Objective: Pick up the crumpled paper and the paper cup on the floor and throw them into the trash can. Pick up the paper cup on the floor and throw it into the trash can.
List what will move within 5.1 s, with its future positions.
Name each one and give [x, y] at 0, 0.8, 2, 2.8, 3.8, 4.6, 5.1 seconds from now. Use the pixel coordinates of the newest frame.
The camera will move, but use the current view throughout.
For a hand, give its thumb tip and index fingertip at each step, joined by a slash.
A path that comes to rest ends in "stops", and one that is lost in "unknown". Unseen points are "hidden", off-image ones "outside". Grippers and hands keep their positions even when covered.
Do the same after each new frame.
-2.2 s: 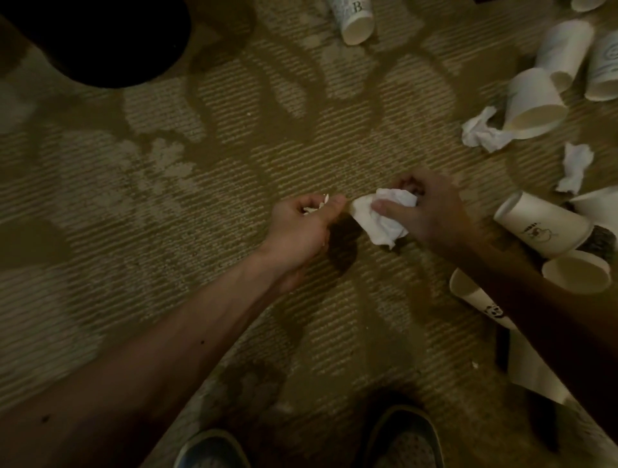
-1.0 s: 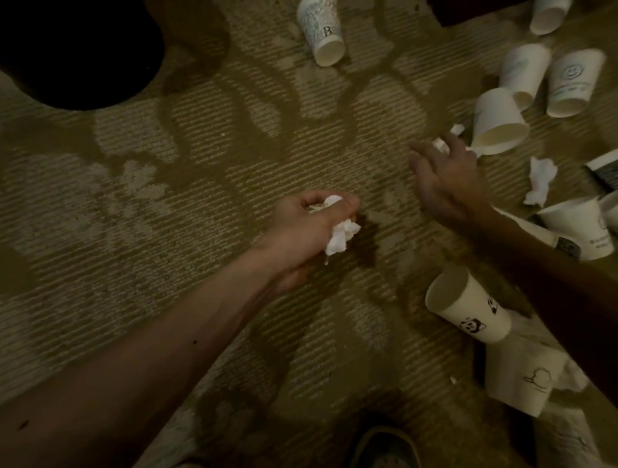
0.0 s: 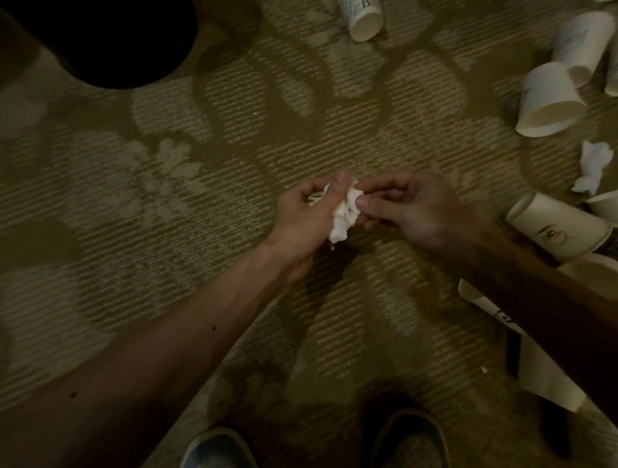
crumpled white tissue wad: [339, 220] outside [25, 386] outside hidden hidden hidden
flattened white paper cup: hidden outside [16, 398] outside hidden hidden hidden
smiley-face paper cup: hidden outside outside outside outside [15, 422] [307, 357]
left hand: [344, 173]/[348, 188] outside [25, 341]/[35, 331] outside outside [96, 402]/[100, 368] [316, 244]/[355, 273]
right hand: [354, 203]/[354, 190] outside [61, 314]/[60, 312] outside outside [73, 347]/[89, 334] [317, 250]/[326, 252]

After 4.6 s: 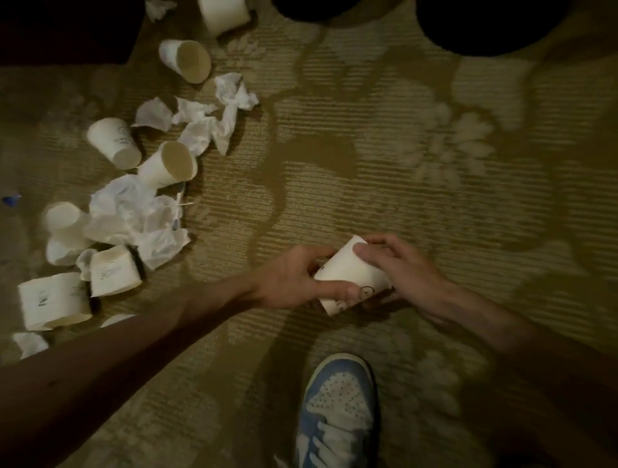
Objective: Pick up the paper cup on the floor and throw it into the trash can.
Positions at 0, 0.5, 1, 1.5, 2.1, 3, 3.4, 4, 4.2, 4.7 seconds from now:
smiley-face paper cup: [351, 275] outside outside outside outside outside hidden hidden hidden outside
left hand: [358, 292]/[356, 268] outside outside outside outside outside outside unknown
right hand: [351, 243]/[355, 240] outside outside outside outside outside outside unknown

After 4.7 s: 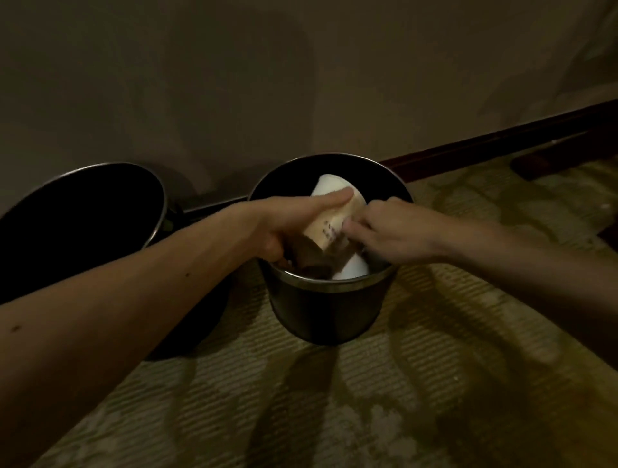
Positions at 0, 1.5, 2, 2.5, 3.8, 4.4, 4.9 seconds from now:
white doodle-print paper cup: hidden [522, 276] outside outside outside outside outside
left hand: [352, 196]/[343, 234] [554, 279]/[528, 246] outside outside outside outside outside
right hand: [338, 222]/[353, 245] [558, 302]/[546, 283] outside outside outside outside outside

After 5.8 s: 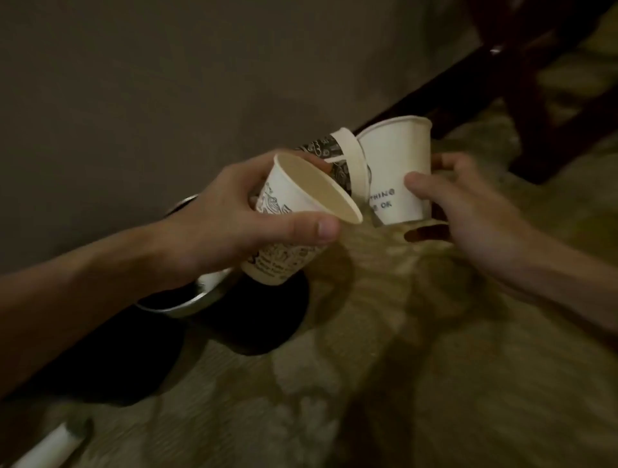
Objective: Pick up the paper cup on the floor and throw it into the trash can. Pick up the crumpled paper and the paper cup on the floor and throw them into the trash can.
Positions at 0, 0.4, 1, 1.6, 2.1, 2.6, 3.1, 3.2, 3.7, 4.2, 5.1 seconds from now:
white doodle-print paper cup: [297, 220] [166, 241] [175, 272] hidden hidden hidden hidden hidden hidden hidden hidden
black-patterned paper cup: [338, 162] [164, 197] hidden hidden hidden hidden hidden hidden hidden hidden hidden
smiley-face paper cup: [396, 170] [204, 181] [207, 267] hidden hidden hidden hidden hidden hidden hidden hidden
left hand: [331, 235]/[335, 176] [179, 235]/[189, 206] [195, 277]/[176, 285] [611, 413]/[546, 400] outside outside outside outside outside outside outside
right hand: [406, 169]/[421, 157] [198, 196]/[225, 144] [212, 251]/[222, 254] outside outside outside outside outside outside outside outside

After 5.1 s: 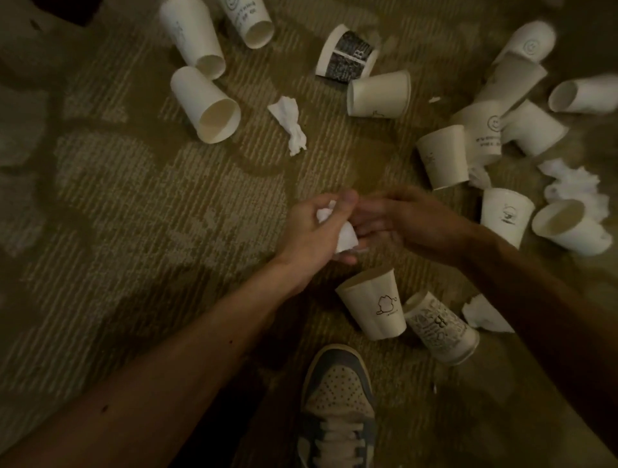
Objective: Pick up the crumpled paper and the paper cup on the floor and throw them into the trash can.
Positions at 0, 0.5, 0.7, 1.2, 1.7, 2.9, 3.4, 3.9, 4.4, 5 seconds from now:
squashed paper cup with cat outline: [374, 304] [374, 304] [374, 304] [374, 304] [374, 304] [374, 304] [374, 304] [367, 301] [174, 263] hidden
crumpled white tissue: [338, 230] [409, 255] [407, 252] [387, 227] [316, 205] [296, 205] [342, 248] [327, 314] [100, 285] outside
creased white tissue: [487, 315] [487, 315] [479, 313] [439, 235] [326, 209] hidden hidden hidden hidden hidden
twisted white tissue: [289, 124] [289, 124] [289, 124] [289, 124] [289, 124] [313, 219] [345, 254] hidden hidden hidden
left hand: [354, 192]/[360, 208] [428, 210]/[394, 263] [419, 207]/[394, 259] [385, 185]/[397, 210] [317, 173]/[330, 191] [273, 150]/[314, 173] [353, 214]/[364, 224] [350, 295]/[338, 283] [147, 249]/[139, 253] unknown
right hand: [352, 205]/[338, 223] [460, 295]/[485, 278] [467, 310]/[475, 292] [421, 223]/[425, 216] [332, 192]/[314, 199] [307, 208]/[310, 204] [350, 225]/[337, 227] [355, 305]/[361, 259] [168, 260]/[183, 209] unknown

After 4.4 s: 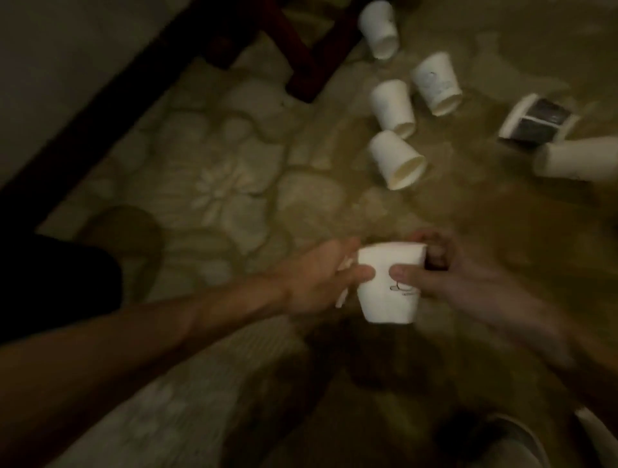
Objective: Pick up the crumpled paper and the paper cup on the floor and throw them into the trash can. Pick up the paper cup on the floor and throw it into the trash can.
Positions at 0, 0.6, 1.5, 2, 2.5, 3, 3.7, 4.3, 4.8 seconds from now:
squashed paper cup with cat outline: [390, 282] outside outside hidden hidden hidden hidden hidden hidden
crumpled white tissue: [344, 285] [152, 281] outside hidden hidden hidden hidden hidden hidden
white doodle-print paper cup: outside outside outside outside outside outside [586, 356] [573, 320] [541, 272]
left hand: [373, 266]/[365, 267] outside outside outside [528, 408]/[512, 407] [607, 420]/[586, 397] outside/[566, 338] outside/[594, 329] [591, 288]/[572, 284]
right hand: [393, 278]/[398, 240] outside outside outside/[46, 271] [609, 407]/[612, 407] [614, 460]/outside outside outside outside

